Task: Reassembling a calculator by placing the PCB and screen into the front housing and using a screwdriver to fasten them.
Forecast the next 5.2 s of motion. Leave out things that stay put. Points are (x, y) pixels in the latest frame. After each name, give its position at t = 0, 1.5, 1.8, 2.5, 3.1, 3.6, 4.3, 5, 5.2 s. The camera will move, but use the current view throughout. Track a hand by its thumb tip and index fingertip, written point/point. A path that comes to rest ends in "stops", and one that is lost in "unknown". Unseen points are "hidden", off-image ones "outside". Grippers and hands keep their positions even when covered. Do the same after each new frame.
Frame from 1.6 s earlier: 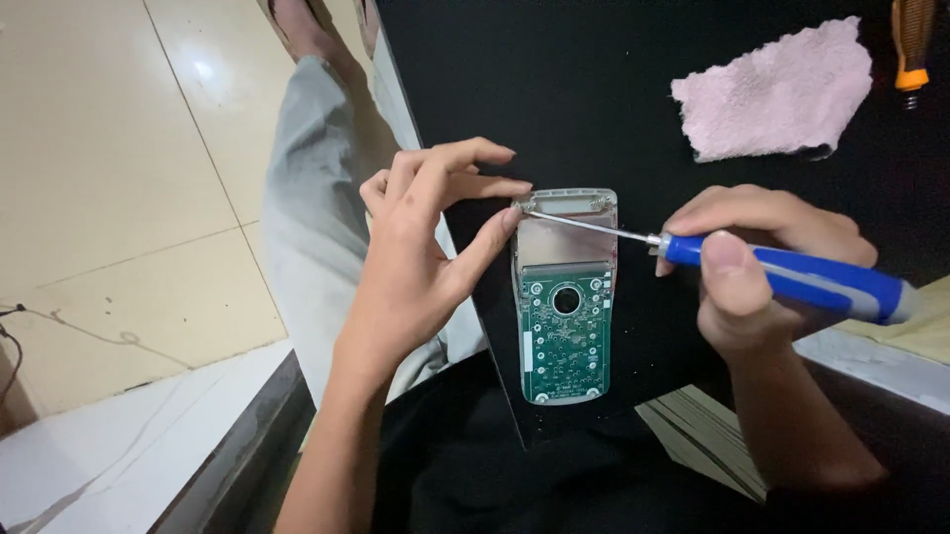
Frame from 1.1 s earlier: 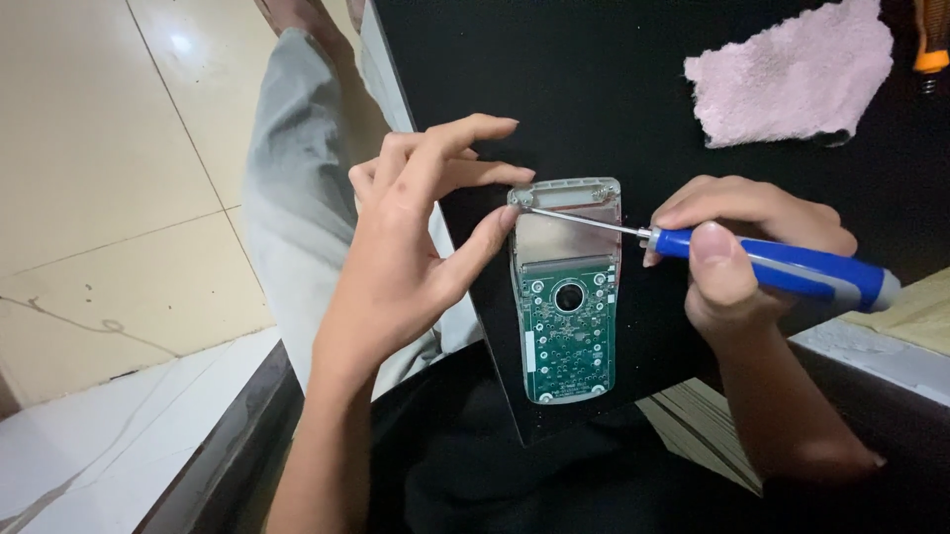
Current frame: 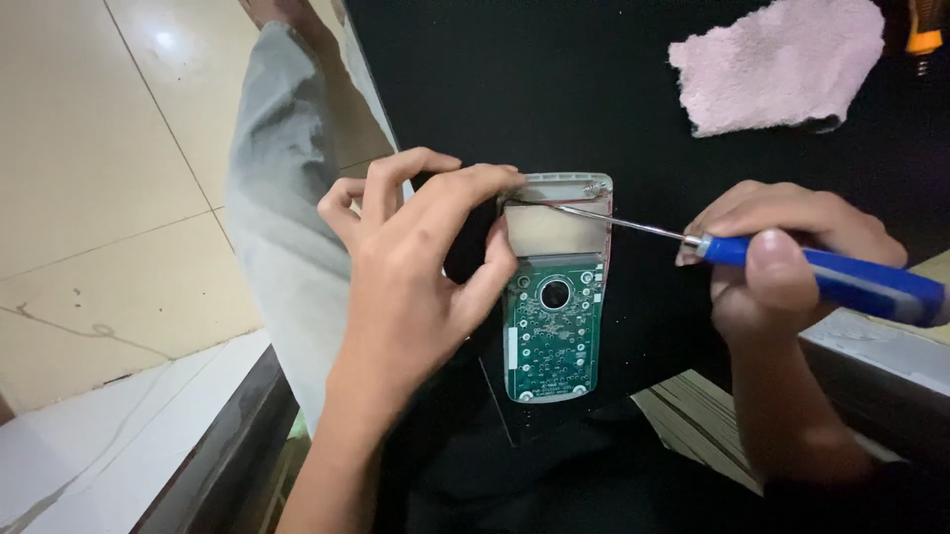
blue and grey screwdriver: (739, 252) (750, 245) (777, 220) (770, 214) (778, 218) (775, 219) (783, 218) stops
left hand: (504, 231)/(517, 178) (548, 286)/(566, 200) (581, 276)/(560, 202) (572, 277)/(561, 204) (575, 270)/(564, 193) (578, 267)/(563, 189) stops
right hand: (756, 226)/(723, 219) (753, 207)/(726, 216) (797, 191)/(761, 198) (789, 178)/(752, 191) (809, 192)/(763, 200) (801, 187)/(769, 195) (800, 192)/(769, 203) (803, 186)/(764, 197) (809, 188)/(767, 191)

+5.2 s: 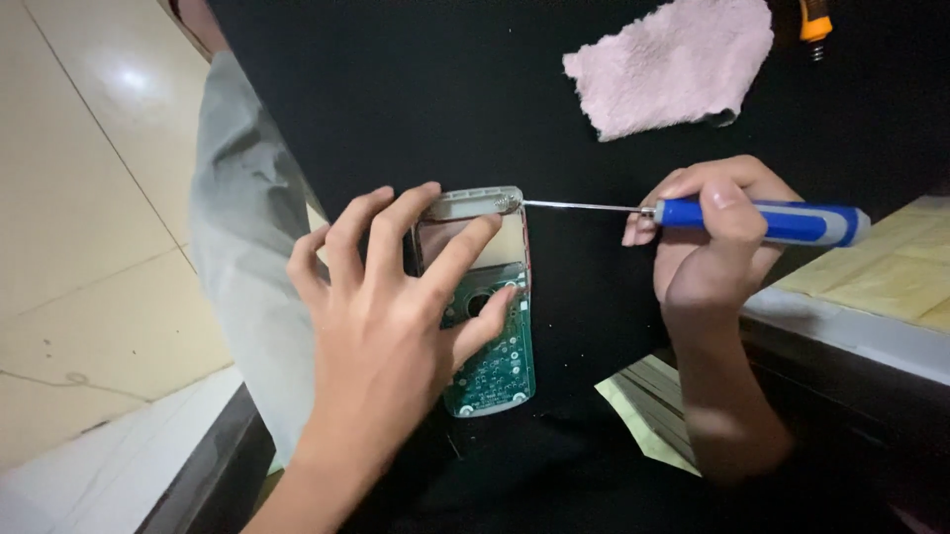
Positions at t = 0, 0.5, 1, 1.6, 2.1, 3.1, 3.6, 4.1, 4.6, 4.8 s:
blue and grey screwdriver: (693, 215) (695, 209) (688, 203) (692, 205) (707, 205) (683, 196) (699, 215) (708, 207) (703, 215) (694, 218)
left hand: (513, 290)/(487, 218) (517, 288)/(491, 215) (516, 294)/(494, 216) (517, 288)/(494, 210) (516, 291)/(497, 216) (545, 270)/(517, 181) (524, 276)/(511, 188) (519, 272)/(511, 210) (526, 274)/(503, 212) (527, 268)/(498, 212)
right hand: (711, 189)/(677, 195) (712, 175)/(682, 187) (707, 172)/(672, 182) (696, 175)/(664, 185) (714, 171)/(681, 187) (688, 162)/(659, 177) (707, 184)/(671, 196) (721, 176)/(684, 188) (706, 188)/(678, 197) (690, 190)/(667, 199)

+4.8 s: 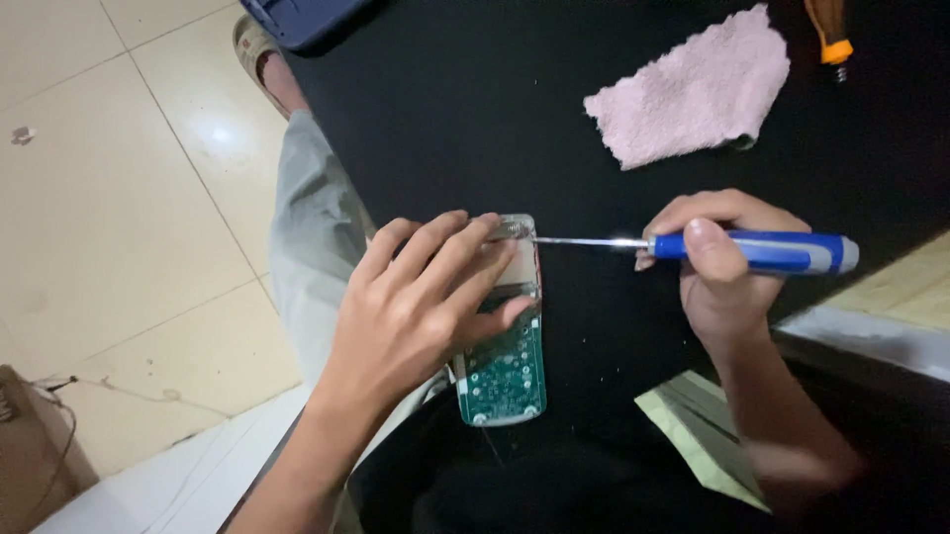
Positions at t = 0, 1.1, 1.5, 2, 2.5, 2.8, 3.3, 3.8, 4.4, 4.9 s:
blue and grey screwdriver: (690, 248) (694, 255) (603, 270) (584, 264) (607, 261) (592, 267) (602, 264) (619, 267) (619, 263) (609, 262)
left hand: (531, 295)/(505, 244) (562, 339)/(497, 256) (562, 345)/(493, 266) (560, 347)/(492, 262) (550, 342)/(488, 263) (552, 343)/(489, 261) (502, 366)/(457, 307) (484, 348)/(452, 290) (479, 341)/(450, 290) (480, 333)/(451, 287)
right hand: (685, 222)/(665, 230) (694, 233)/(667, 235) (588, 267)/(576, 250) (575, 261)/(559, 244) (602, 252)/(593, 234) (579, 261)/(574, 244) (581, 253)/(577, 244) (609, 261)/(600, 243) (615, 243)/(596, 236) (605, 236)/(588, 236)

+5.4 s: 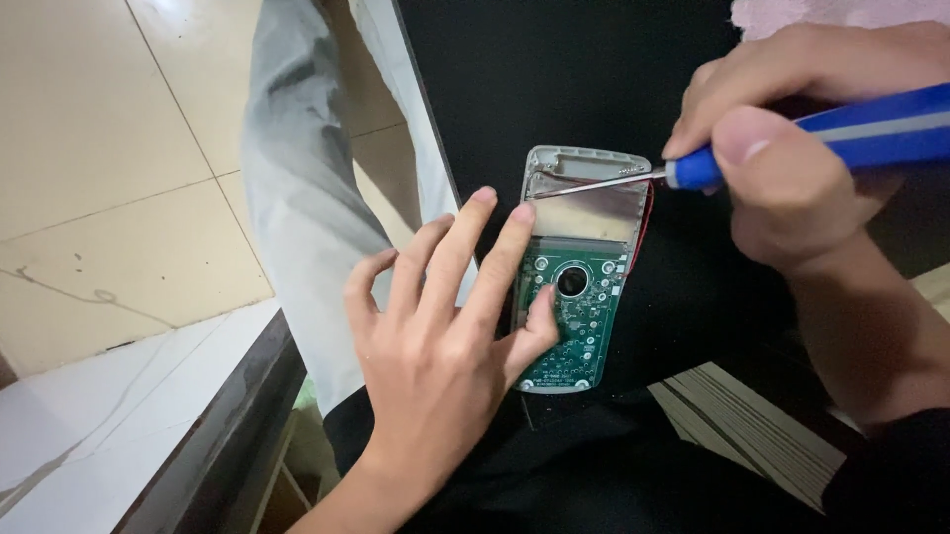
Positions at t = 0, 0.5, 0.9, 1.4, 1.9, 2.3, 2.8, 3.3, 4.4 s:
blue and grey screwdriver: (720, 166) (711, 175) (725, 224) (693, 254) (839, 172) (842, 293) (824, 304) (825, 300) (824, 314)
left hand: (541, 278)/(520, 200) (546, 273)/(526, 215) (579, 355)/(560, 317) (574, 345)/(556, 305) (568, 346)/(545, 305) (609, 333)/(607, 275) (587, 328)/(620, 270) (591, 330)/(626, 265) (605, 308)/(591, 237)
right hand: (722, 122)/(693, 132) (723, 146)/(689, 138) (734, 185)/(706, 194) (670, 232)/(655, 244) (897, 153)/(836, 128) (885, 262)/(842, 262) (828, 287)/(802, 277) (856, 288)/(803, 273) (819, 304)/(788, 291)

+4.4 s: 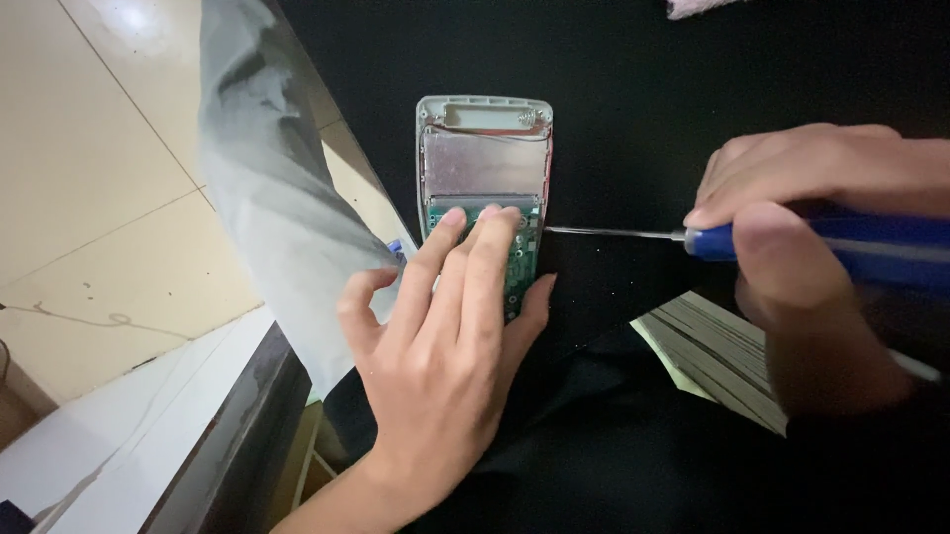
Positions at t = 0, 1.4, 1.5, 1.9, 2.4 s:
blue and grey screwdriver: (735, 243) (723, 193) (730, 187) (725, 189) (707, 225)
left hand: (533, 274)/(495, 202) (529, 270)/(485, 211) (527, 271)/(489, 211) (534, 276)/(492, 214) (546, 302)/(521, 195)
right hand: (725, 234)/(700, 225) (694, 233)/(705, 159) (733, 217)/(730, 143) (720, 206)/(719, 140) (718, 266)/(690, 201)

